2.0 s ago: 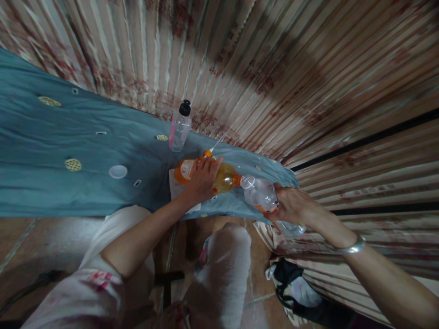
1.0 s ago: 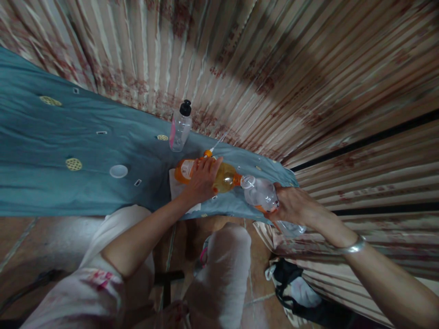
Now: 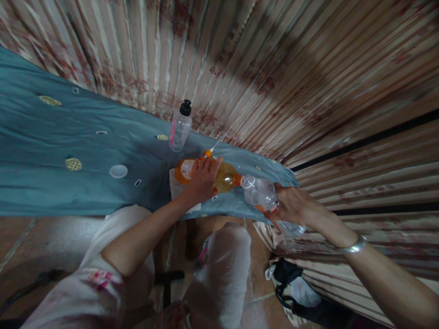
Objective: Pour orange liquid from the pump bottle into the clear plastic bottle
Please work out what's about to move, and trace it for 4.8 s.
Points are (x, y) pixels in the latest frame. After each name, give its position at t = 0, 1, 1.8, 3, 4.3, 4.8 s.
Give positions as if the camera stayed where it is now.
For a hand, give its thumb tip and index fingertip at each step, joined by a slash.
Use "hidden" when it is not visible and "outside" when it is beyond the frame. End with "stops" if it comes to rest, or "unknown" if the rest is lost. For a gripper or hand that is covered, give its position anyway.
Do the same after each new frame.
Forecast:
clear plastic bottle with silver and orange label: (273, 206) (273, 206) (273, 206) hidden hidden (248, 231)
left hand: (214, 186)/(221, 159) (213, 186)/(221, 159) (214, 185)/(221, 159) (212, 184)/(216, 154) (211, 184)/(214, 153) (210, 184)/(210, 152)

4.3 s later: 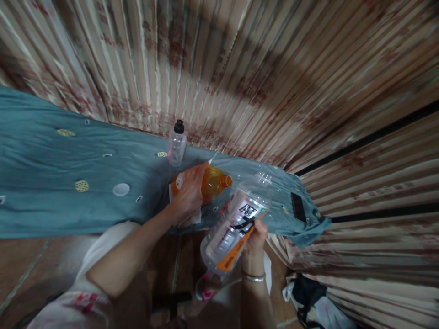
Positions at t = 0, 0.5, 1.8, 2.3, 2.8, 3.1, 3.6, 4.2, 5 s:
orange soap bottle: (201, 183) (200, 184) (202, 192) stops
clear plastic bottle with silver and orange label: hidden (246, 243) (269, 258) (270, 258) (272, 258) (272, 257) (274, 256) stops
left hand: (209, 196)/(209, 165) (208, 196)/(205, 165) (212, 202)/(212, 175) stops

